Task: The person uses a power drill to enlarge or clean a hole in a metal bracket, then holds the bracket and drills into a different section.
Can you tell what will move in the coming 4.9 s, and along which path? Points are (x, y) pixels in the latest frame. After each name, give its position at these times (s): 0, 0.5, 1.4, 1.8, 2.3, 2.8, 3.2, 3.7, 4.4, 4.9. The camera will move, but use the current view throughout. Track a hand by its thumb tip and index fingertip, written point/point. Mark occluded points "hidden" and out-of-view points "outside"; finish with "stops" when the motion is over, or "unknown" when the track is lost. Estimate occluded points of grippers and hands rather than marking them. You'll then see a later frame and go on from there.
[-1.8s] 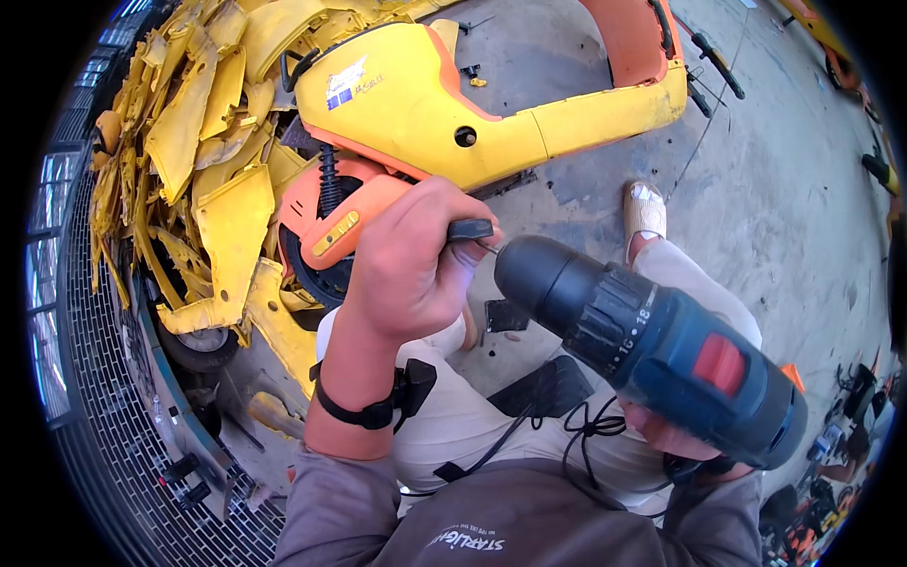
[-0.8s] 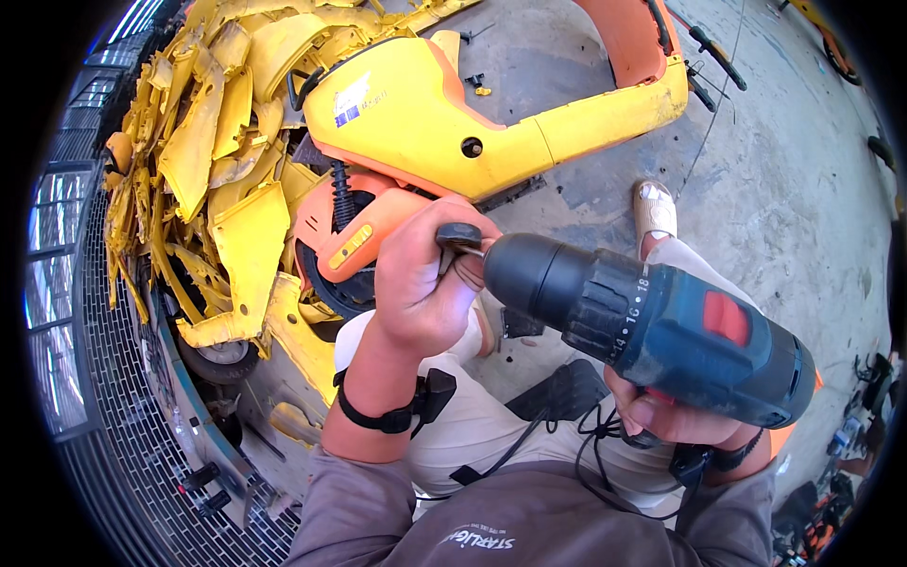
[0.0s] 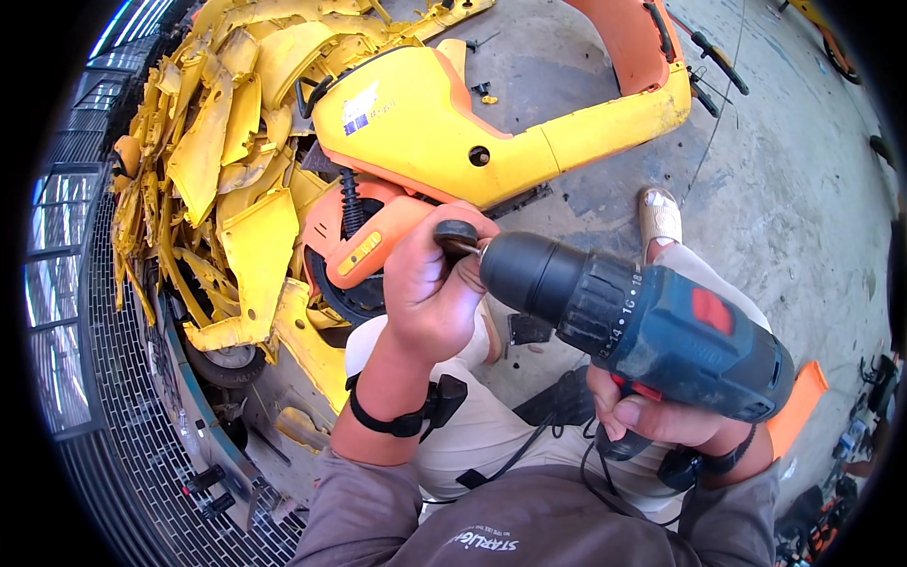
blue cordless power drill: (645, 319) (652, 327) (642, 342) (616, 350) (573, 355) (577, 354) (592, 352) (628, 327) (644, 292) (647, 292)
black metal crank arm (bracket): (453, 244) (471, 246) (485, 229) (484, 221) (488, 213) (486, 210) (485, 210) (485, 218) (480, 240) (476, 243)
left hand: (503, 253)/(492, 243) (480, 250)/(486, 238) (487, 238)/(480, 221) (483, 234)/(476, 221) (488, 228)/(474, 224) (486, 224)/(474, 218) (490, 224)/(477, 215) (475, 230)/(477, 211) (493, 254)/(489, 238) (493, 256)/(488, 243)
right hand: (615, 417)/(593, 369) (633, 395)/(610, 340) (625, 369)/(610, 298) (602, 369)/(595, 311) (574, 392)/(576, 294) (564, 396)/(572, 290) (574, 395)/(577, 291) (609, 352)/(605, 293) (624, 361)/(613, 325) (631, 362)/(605, 311)

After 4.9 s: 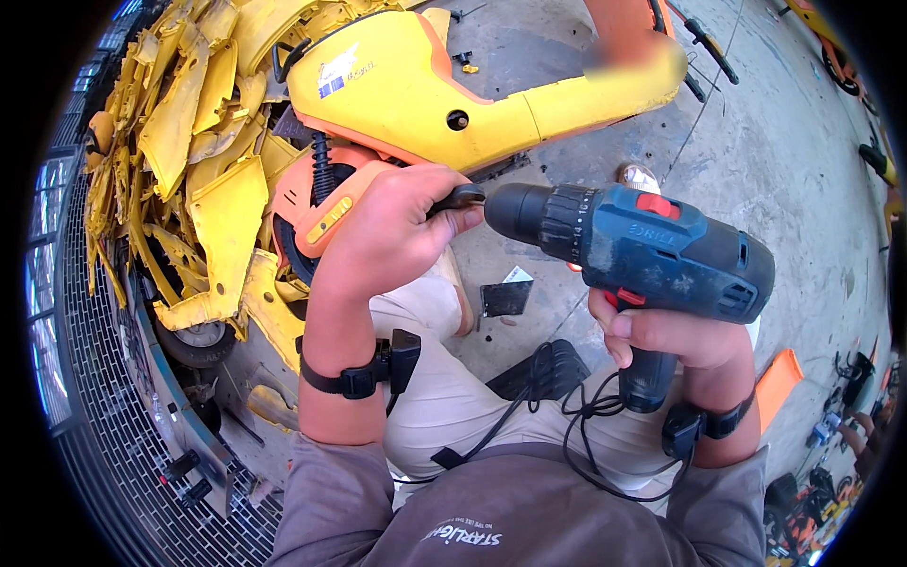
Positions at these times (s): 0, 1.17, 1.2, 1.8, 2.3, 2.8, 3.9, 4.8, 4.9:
black metal crank arm (bracket): (453, 201) (450, 192) (450, 192) (445, 194) (448, 202) (451, 202) (461, 199) (471, 198) (472, 198)
left hand: (471, 215)/(466, 201) (489, 206)/(491, 185) (489, 204)/(491, 184) (475, 210)/(467, 208) (486, 187)/(488, 189) (487, 182)/(486, 189) (487, 166)/(495, 168) (488, 159)/(496, 157) (489, 157)/(497, 154)
right hand: (624, 329)/(594, 275) (620, 340)/(591, 278) (620, 340)/(593, 277) (610, 342)/(587, 274) (606, 339)/(578, 260) (593, 339)/(567, 263) (583, 331)/(567, 291) (575, 330)/(561, 286) (574, 330)/(560, 284)

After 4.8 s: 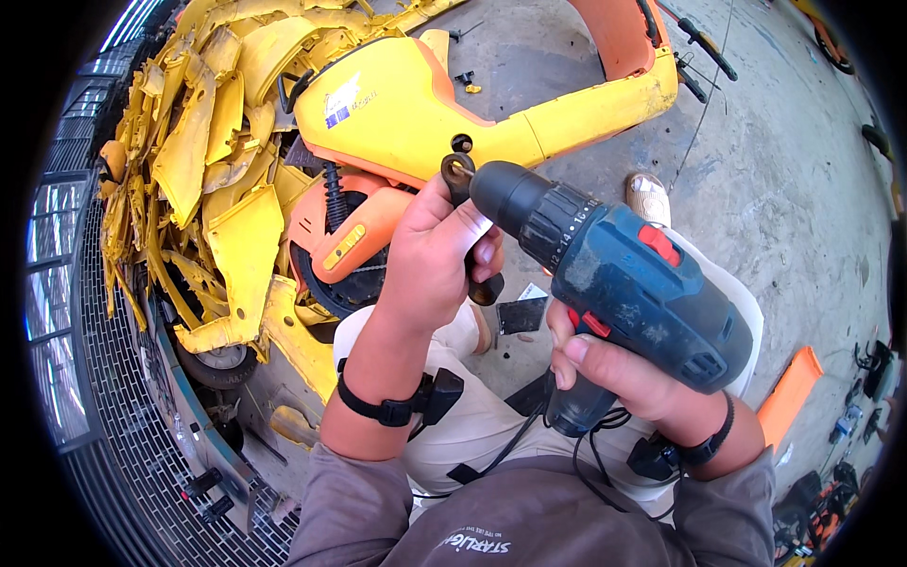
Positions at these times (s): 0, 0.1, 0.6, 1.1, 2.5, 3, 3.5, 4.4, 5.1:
blue cordless power drill: (618, 276) (618, 276) (616, 276) (615, 273) (663, 229) (664, 231) (664, 226) (670, 221) (703, 206)
black metal crank arm (bracket): (469, 230) (470, 229) (474, 227) (477, 227) (456, 224) (457, 204) (470, 167) (498, 174) (428, 146)
left hand: (483, 191)/(491, 188) (483, 189)/(492, 185) (487, 188)/(495, 177) (487, 187)/(495, 179) (420, 181)/(482, 152) (424, 170)/(469, 152) (474, 163)/(482, 150) (507, 182)/(486, 172) (441, 155)/(428, 148)
right hand: (569, 354)/(556, 311) (568, 353)/(555, 309) (569, 337)/(568, 338) (567, 334)/(563, 333) (650, 274)/(607, 207) (647, 281)/(606, 209) (643, 255)/(612, 208) (654, 203)/(645, 198) (694, 173)/(686, 170)

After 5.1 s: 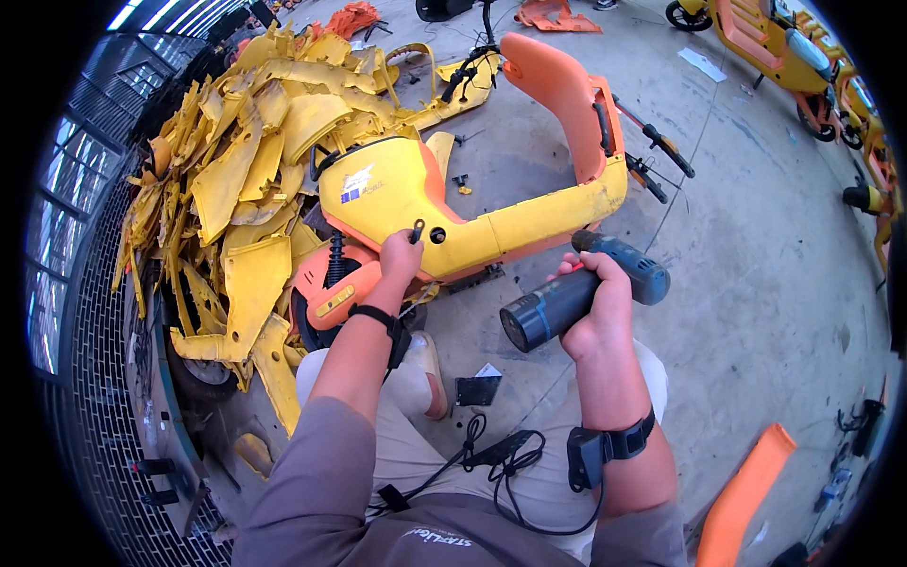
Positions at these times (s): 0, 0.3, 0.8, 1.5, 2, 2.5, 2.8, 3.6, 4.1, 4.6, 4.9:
blue cordless power drill: (595, 281) (619, 281) (599, 275) (603, 280) (599, 280) (597, 281) (596, 281) (581, 285) (571, 283) (565, 282) (564, 272)
black metal crank arm (bracket): (415, 234) (430, 240) (439, 246) (430, 238) (439, 244) (419, 234) (415, 238) (420, 229) (428, 221) stops
left hand: (423, 242)/(415, 235) (435, 246)/(429, 243) (442, 258)/(435, 256) (423, 245)/(426, 235) (441, 257)/(434, 256) (423, 223)/(422, 225) (412, 226)/(413, 230) (419, 216)/(420, 221) (434, 211)/(432, 215) (436, 212)/(431, 218) (437, 216)/(427, 222)
right hand: (585, 254)/(583, 254) (613, 253)/(608, 253) (591, 246)/(585, 246) stops

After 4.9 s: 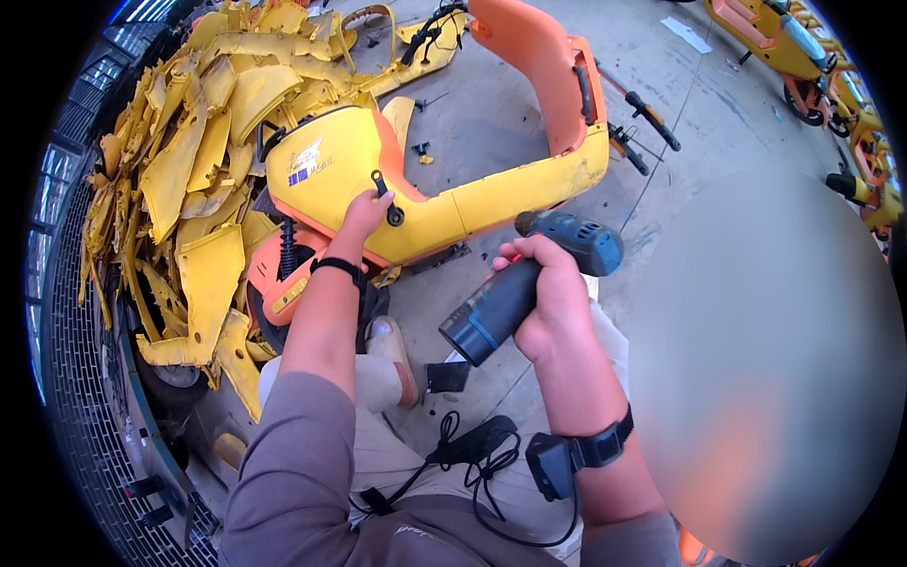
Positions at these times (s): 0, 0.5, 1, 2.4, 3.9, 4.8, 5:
blue cordless power drill: (539, 269) (504, 257) (492, 299) (465, 488) (323, 285) (326, 274) (294, 278)
left hand: (393, 191)/(382, 198) (365, 237)/(362, 238) (394, 294)/(393, 314) (394, 376)/(439, 298) (326, 267)/(337, 251) (313, 262)/(328, 246) (294, 262)/(314, 244)
right hand: (521, 242)/(524, 242) (481, 230)/(480, 233) (490, 268)/(488, 271) (408, 473)/(433, 417) unknown

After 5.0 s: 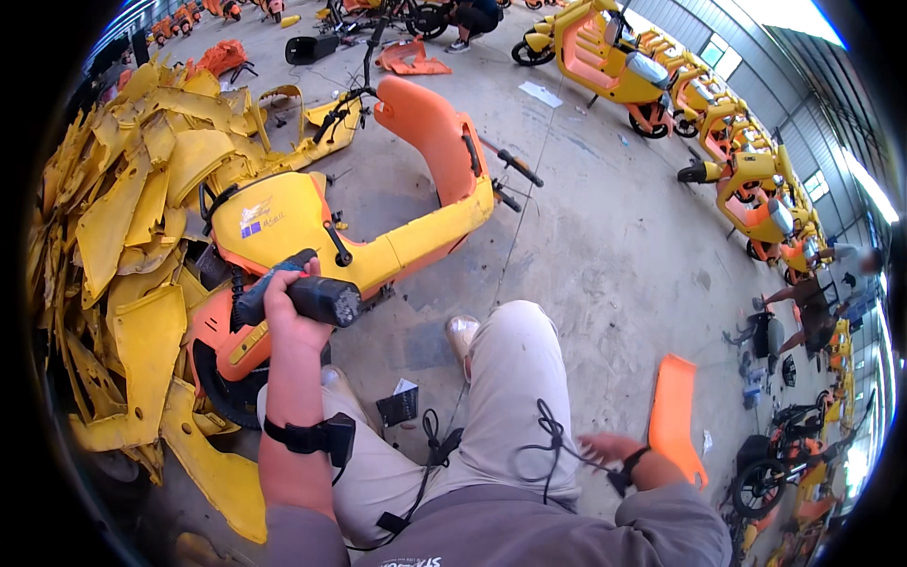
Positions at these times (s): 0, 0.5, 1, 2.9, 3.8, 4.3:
blue cordless power drill: (293, 292) (319, 305) (331, 298) (370, 250) (386, 277) (385, 272)
left hand: (300, 273)/(308, 264) (314, 284)/(318, 275) (335, 283)/(342, 281) (373, 268)/(336, 245) (400, 297)/(382, 299) (400, 291)/(383, 296)
right hand: (581, 437)/(583, 449) (536, 466)/(532, 481) (527, 427)/(529, 445) (354, 227)/(352, 237) (364, 269)/(372, 278) (362, 265)/(375, 276)

